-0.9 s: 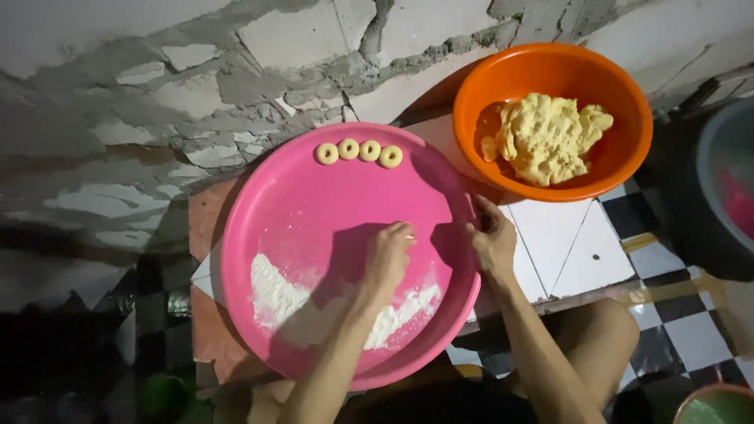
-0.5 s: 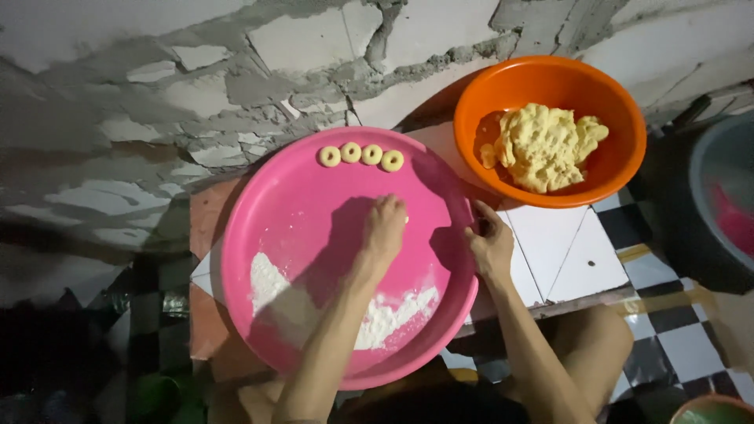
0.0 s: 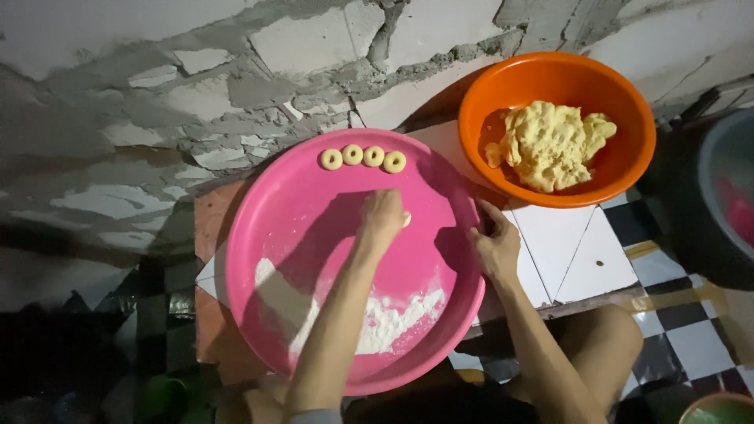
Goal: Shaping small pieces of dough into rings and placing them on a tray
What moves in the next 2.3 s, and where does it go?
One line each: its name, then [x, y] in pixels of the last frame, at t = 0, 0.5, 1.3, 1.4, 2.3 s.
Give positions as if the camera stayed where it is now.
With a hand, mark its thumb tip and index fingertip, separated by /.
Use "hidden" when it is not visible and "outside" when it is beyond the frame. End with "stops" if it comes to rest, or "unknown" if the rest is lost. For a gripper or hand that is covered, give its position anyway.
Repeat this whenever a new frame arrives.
small piece of pale yellow dough: [405, 219] [410, 238] hidden hidden hidden
left hand: [406, 218]/[399, 211] [417, 251]/[410, 243] [414, 248]/[422, 208] [424, 246]/[420, 205] [457, 221]/[418, 178]

